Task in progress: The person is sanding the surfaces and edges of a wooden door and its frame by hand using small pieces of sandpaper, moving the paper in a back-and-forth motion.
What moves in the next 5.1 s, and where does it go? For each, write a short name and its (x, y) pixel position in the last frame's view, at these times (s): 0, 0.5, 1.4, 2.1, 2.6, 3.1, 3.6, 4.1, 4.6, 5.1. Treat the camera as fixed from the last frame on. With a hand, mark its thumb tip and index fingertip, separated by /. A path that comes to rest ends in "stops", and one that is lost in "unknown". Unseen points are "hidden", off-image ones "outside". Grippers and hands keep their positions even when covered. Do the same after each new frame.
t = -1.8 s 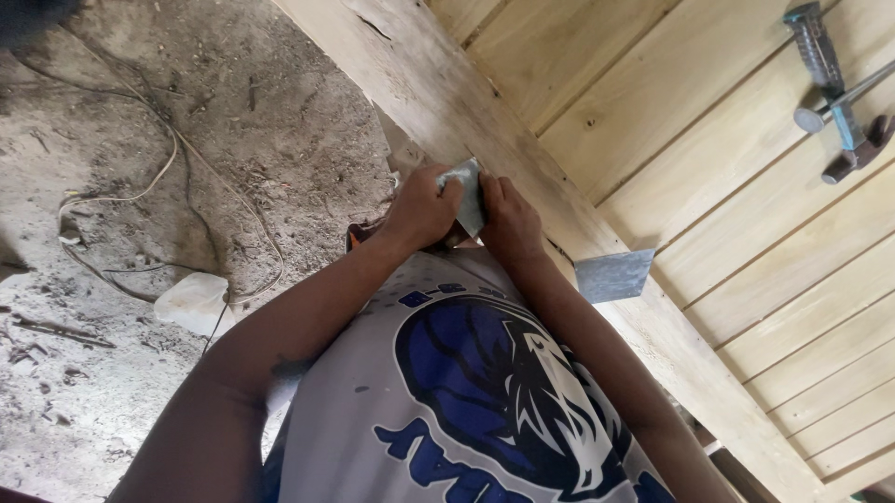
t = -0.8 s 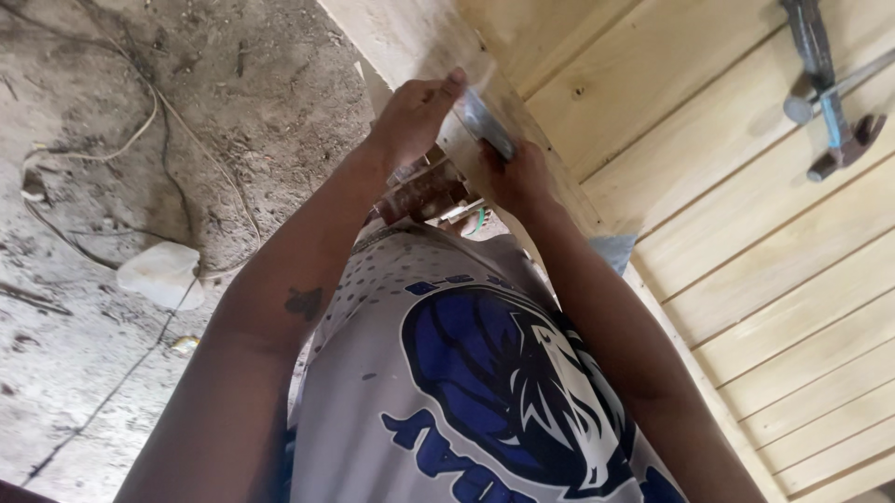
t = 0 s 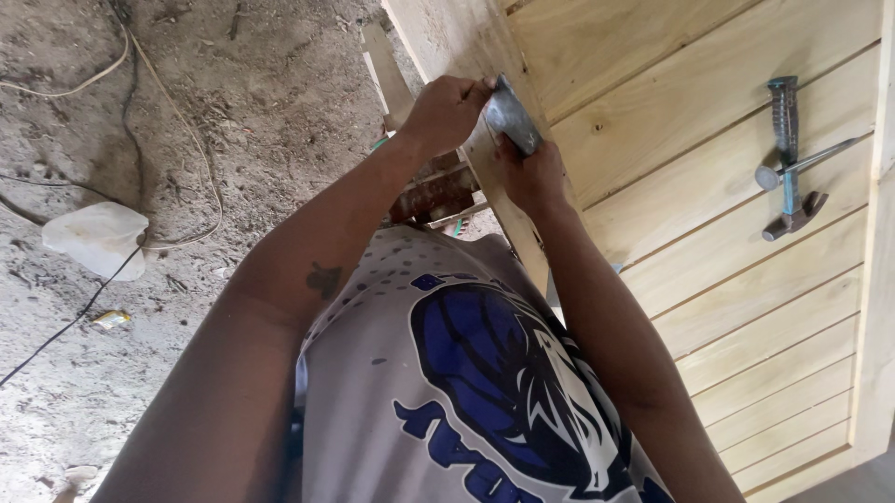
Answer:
thin gray rectangular sheet (sandpaper or scraper): (510, 117) (513, 111) (504, 125) (543, 108) (527, 111) (528, 113) (518, 128) (523, 147) (530, 166) (533, 170)
left hand: (492, 82)/(474, 120) (492, 76)/(474, 117) (485, 93)/(486, 104) (473, 112)/(498, 109) (470, 116)/(498, 107) (468, 119)/(497, 110) (494, 130)/(497, 123) (506, 135)/(510, 137) (531, 144)/(518, 149) (532, 150)/(511, 171)
right hand: (501, 139)/(502, 148) (501, 135)/(502, 147) (502, 141)/(512, 148) (521, 146)/(526, 157) (511, 143)/(511, 150) (510, 146)/(511, 156) (510, 154)/(528, 164) (519, 166)/(536, 170) (524, 178)/(539, 176) (524, 186)/(541, 175)

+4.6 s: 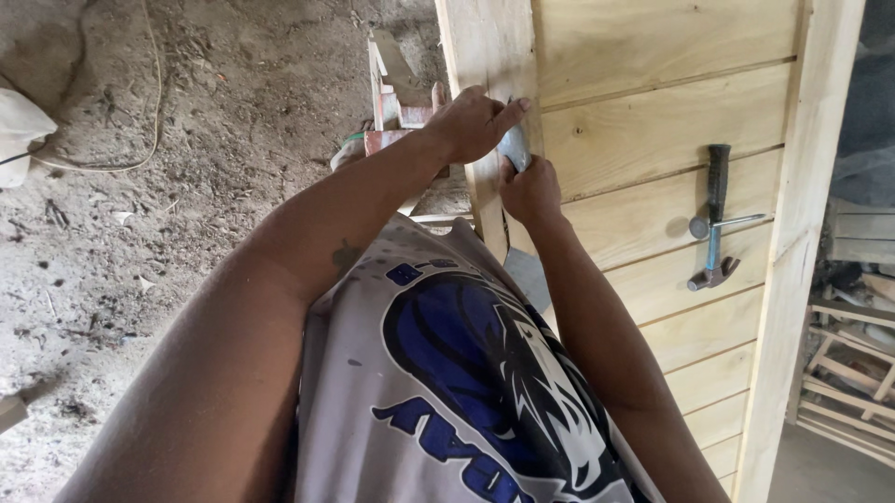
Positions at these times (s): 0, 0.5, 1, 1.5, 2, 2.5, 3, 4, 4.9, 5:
thin gray rectangular sheet (sandpaper or scraper): (513, 142) (515, 148) (539, 52) (534, 48) (528, 47) (528, 62) (529, 78) (527, 117) (491, 145) (461, 124)
left hand: (528, 100)/(506, 125) (526, 110)/(494, 146) (508, 57)/(503, 57) (499, 67)/(495, 59) (495, 67)/(496, 58) (493, 75)/(495, 68) (495, 87)/(496, 82) (494, 126)/(492, 120) (494, 155)/(496, 145) (482, 131)/(478, 140)
right hand: (503, 158)/(515, 166) (501, 165)/(517, 164) (514, 84)/(515, 86) (512, 73)/(511, 77) (509, 76)/(504, 73) (507, 85)/(508, 83) (507, 99)/(506, 99) (508, 142)/(508, 141) (494, 162)/(504, 127) (480, 159)/(490, 111)

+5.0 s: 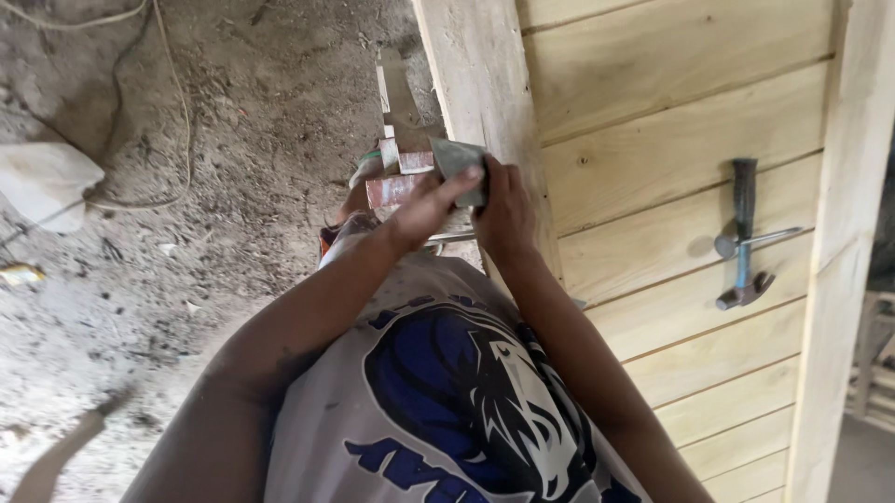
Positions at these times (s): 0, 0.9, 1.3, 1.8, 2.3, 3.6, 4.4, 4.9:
thin gray rectangular sheet (sandpaper or scraper): (460, 170) (453, 138) (453, 139) (464, 136) (468, 136) (455, 159) (460, 199) (449, 242)
left hand: (479, 182)/(480, 183) (462, 122)/(442, 138) (458, 125)/(445, 141) (469, 127)/(459, 144) (475, 137)/(465, 147) (454, 153)/(437, 156) (462, 190)/(446, 184) (447, 232)/(443, 239)
right hand: (483, 200)/(488, 156) (459, 176)/(475, 138) (458, 164)/(475, 133) (454, 167)/(475, 139) (455, 175)/(473, 142) (466, 183)/(475, 155) (481, 211)/(490, 187) (484, 264)/(486, 229)

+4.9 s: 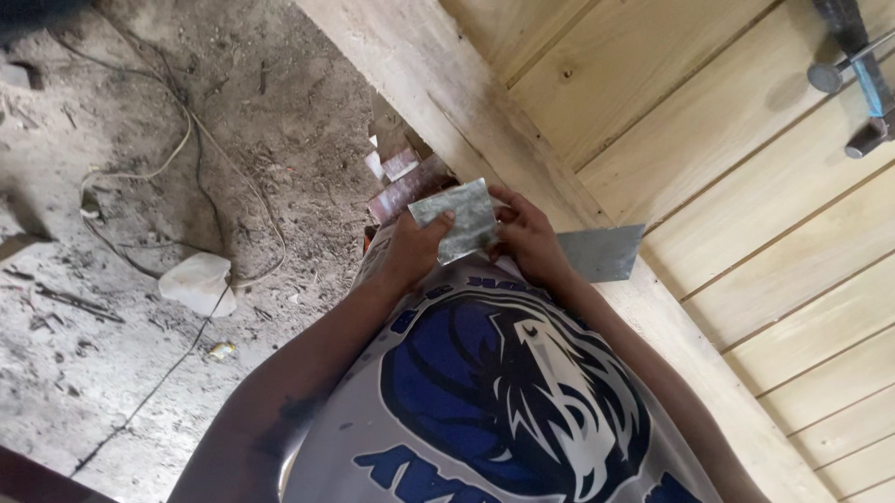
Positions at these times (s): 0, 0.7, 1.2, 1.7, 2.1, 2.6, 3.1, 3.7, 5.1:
thin gray rectangular sheet (sandpaper or scraper): (456, 221) (444, 198) (447, 174) (480, 155) (485, 207) (475, 222) (436, 196) (433, 207) (493, 237)
left hand: (449, 212)/(453, 219) (425, 178)/(435, 189) (426, 171)/(442, 164) (419, 171)/(462, 163) (430, 229)/(469, 232) (422, 275)/(442, 251) (395, 219)/(442, 175) (436, 184)/(467, 178) (514, 217)/(509, 233)
right hand: (497, 229)/(488, 191) (481, 177)/(464, 181) (492, 165)/(482, 158) (529, 206)/(539, 164) (539, 264)/(525, 248) (529, 236)/(519, 228) (480, 187)/(451, 151) (416, 206)/(424, 194) (498, 219)/(488, 209)

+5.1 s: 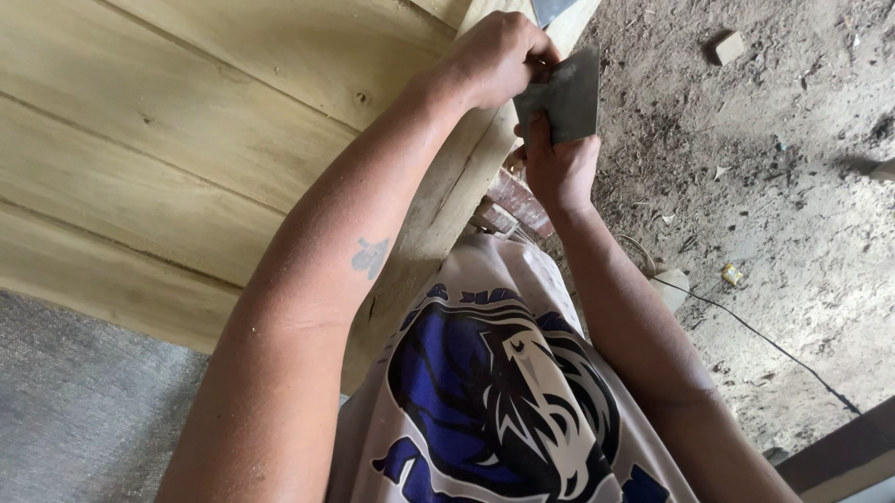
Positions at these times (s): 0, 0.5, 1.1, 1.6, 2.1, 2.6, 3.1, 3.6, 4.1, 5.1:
thin gray rectangular sheet (sandpaper or scraper): (559, 96) (557, 116) (540, 141) (542, 137) (540, 155) (528, 180) (546, 146) (548, 135) (544, 132) (529, 154)
left hand: (528, 69)/(550, 66) (517, 76)/(530, 84) (497, 103)/(499, 111) (517, 131)/(528, 172) (500, 131)/(518, 161) (482, 163)/(499, 201) (510, 138)/(519, 172) (514, 131)/(524, 168) (513, 132)/(524, 167) (490, 151)/(504, 187)
right hand: (533, 109)/(525, 119) (527, 119)/(520, 125) (508, 143)/(504, 147) (560, 85)/(586, 50) (506, 110)/(521, 124) (500, 137)/(518, 147) (536, 95)/(551, 107) (526, 85)/(545, 100) (519, 86)/(540, 99) (520, 102)/(534, 116)

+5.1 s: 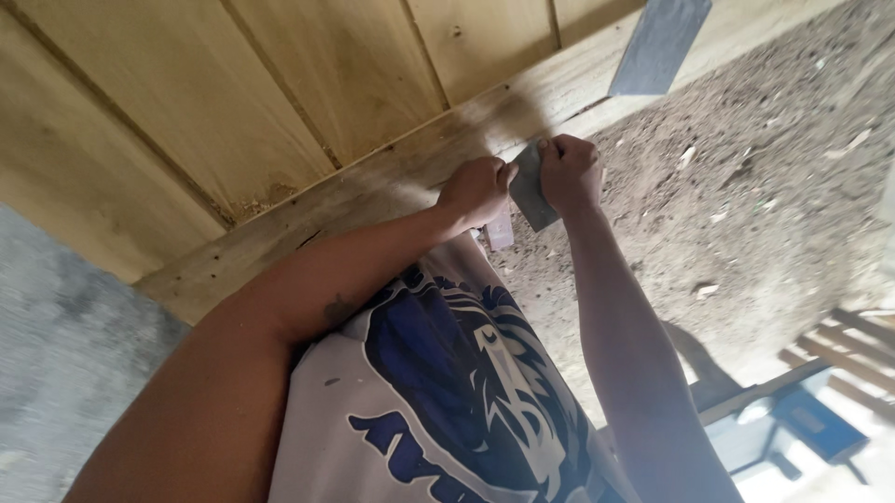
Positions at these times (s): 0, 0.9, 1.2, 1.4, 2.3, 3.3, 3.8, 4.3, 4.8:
thin gray rectangular sheet (sandpaper or scraper): (533, 187) (623, 235) (583, 194) (553, 166) (539, 167) (549, 156) (588, 181) (547, 187) (548, 174)
left hand: (513, 168)/(502, 202) (540, 140)/(556, 116) (533, 141)/(539, 125) (528, 141)/(539, 119) (523, 137)/(532, 123) (519, 138)/(536, 114) (539, 154)/(552, 115) (440, 270)/(430, 260) (525, 138)/(541, 131)
right hand: (546, 143)/(545, 160) (686, 243)/(609, 192) (578, 198)/(573, 172) (551, 171)/(546, 169) (541, 174)/(546, 169) (541, 150)/(555, 159) (589, 177)/(593, 172) (553, 184)/(545, 184) (534, 175)/(528, 170)

